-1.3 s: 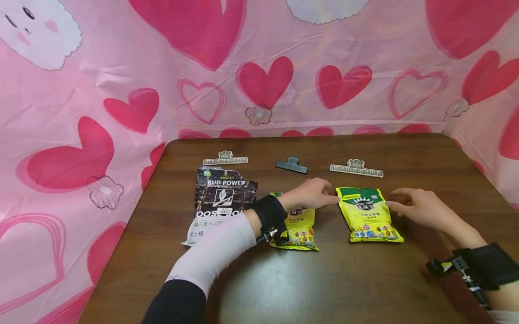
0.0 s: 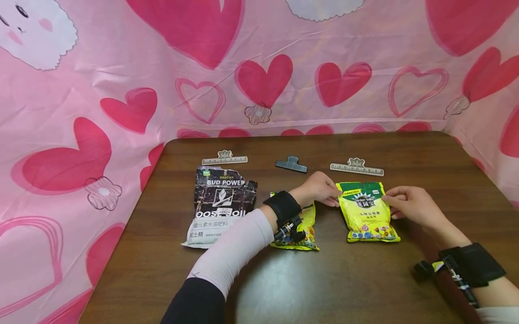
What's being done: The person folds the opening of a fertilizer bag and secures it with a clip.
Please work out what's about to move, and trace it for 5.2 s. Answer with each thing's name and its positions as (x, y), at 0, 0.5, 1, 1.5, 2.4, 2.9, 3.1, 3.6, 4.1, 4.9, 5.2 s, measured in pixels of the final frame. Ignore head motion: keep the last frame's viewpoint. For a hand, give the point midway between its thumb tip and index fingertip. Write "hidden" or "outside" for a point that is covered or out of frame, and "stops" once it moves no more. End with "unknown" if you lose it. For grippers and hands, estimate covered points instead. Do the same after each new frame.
yellow and green fertilizer bag: (367, 212) (360, 199) (352, 191) (351, 193) (352, 196) (351, 196) (350, 197) (351, 198) (350, 200) stops
left hand: (340, 196) (335, 184) (328, 179) (327, 180) (340, 186) (340, 187) (340, 187) (340, 187) (339, 189) stops
right hand: (382, 199) (379, 187) (375, 183) (378, 183) (372, 185) (371, 188) (372, 188) (372, 190) (372, 191) stops

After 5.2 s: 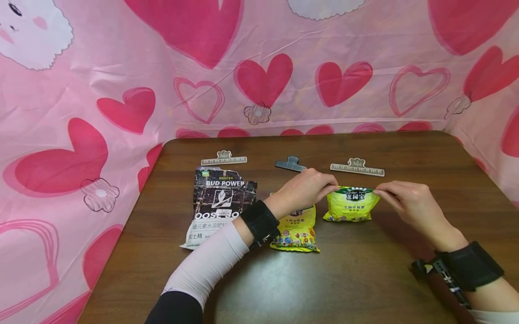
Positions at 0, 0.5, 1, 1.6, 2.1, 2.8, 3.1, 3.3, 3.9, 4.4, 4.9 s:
left hand: (337, 191) (337, 191) (339, 194) (350, 197) (351, 198) (350, 199) (349, 199) (348, 200) (346, 199) (341, 198) (337, 197)
right hand: (376, 195) (376, 197) (370, 197) (357, 197) (355, 197) (355, 199) (361, 200) (365, 202) (363, 201) (375, 204) (376, 203)

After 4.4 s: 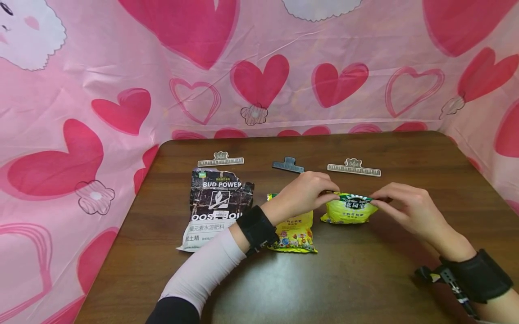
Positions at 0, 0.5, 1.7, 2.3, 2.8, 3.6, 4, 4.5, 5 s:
white piano-key bag clip: (354, 168) (354, 168) (354, 168) (354, 168) (353, 168) (355, 172) (360, 171) (370, 168) (375, 176)
right hand: (371, 204) (373, 203) (369, 185) (352, 164) (350, 164) (355, 166) (361, 165) (370, 162) (378, 172)

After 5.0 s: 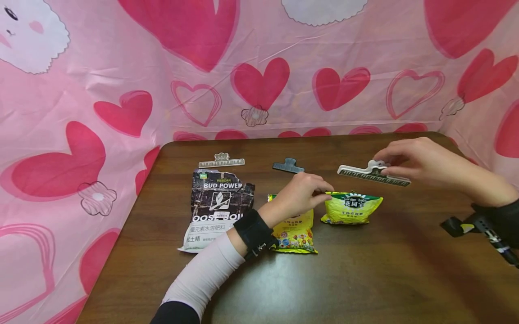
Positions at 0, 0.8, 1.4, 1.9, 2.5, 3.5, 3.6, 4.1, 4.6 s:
white piano-key bag clip: (374, 174) (376, 188) (370, 196) (366, 199) (358, 198) stops
right hand: (377, 171) (381, 189) (374, 195) (368, 196) (360, 196) (355, 194) (355, 194) (357, 198) (371, 209)

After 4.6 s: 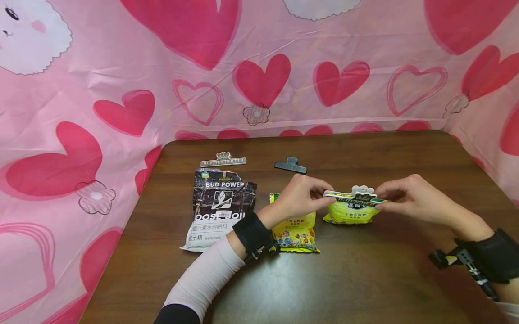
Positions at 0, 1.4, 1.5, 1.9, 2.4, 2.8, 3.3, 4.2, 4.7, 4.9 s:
yellow and green fertilizer bag: (352, 212) (383, 207) stops
white piano-key bag clip: (358, 196) (381, 185) (380, 184) (374, 184) stops
left hand: (332, 200) (357, 186) (356, 186) (350, 184) (347, 187) (341, 191) (325, 173) (273, 186) (273, 195) (273, 198)
right hand: (375, 207) (400, 188) (399, 187) (394, 186) (390, 187) (388, 189) (389, 186) (330, 192) (317, 205) (313, 207)

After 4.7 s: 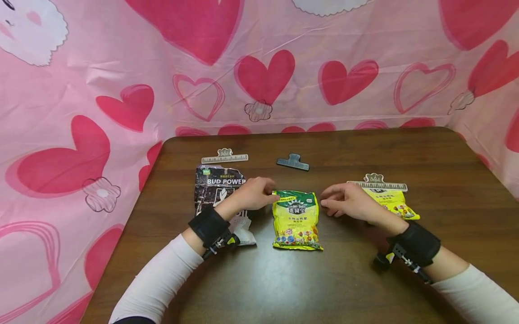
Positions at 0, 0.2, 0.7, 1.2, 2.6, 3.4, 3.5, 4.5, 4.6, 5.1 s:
yellow and green fertilizer bag: (296, 220) (296, 220) (292, 219) (293, 218) (300, 193) (300, 195) (301, 195) stops
left hand: (275, 193) (275, 195) (275, 197) (274, 196) (284, 178) (283, 182) (286, 184) (290, 190) stops
right hand: (320, 202) (315, 205) (312, 207) (312, 206) (329, 187) (326, 187) (326, 187) (326, 192) stops

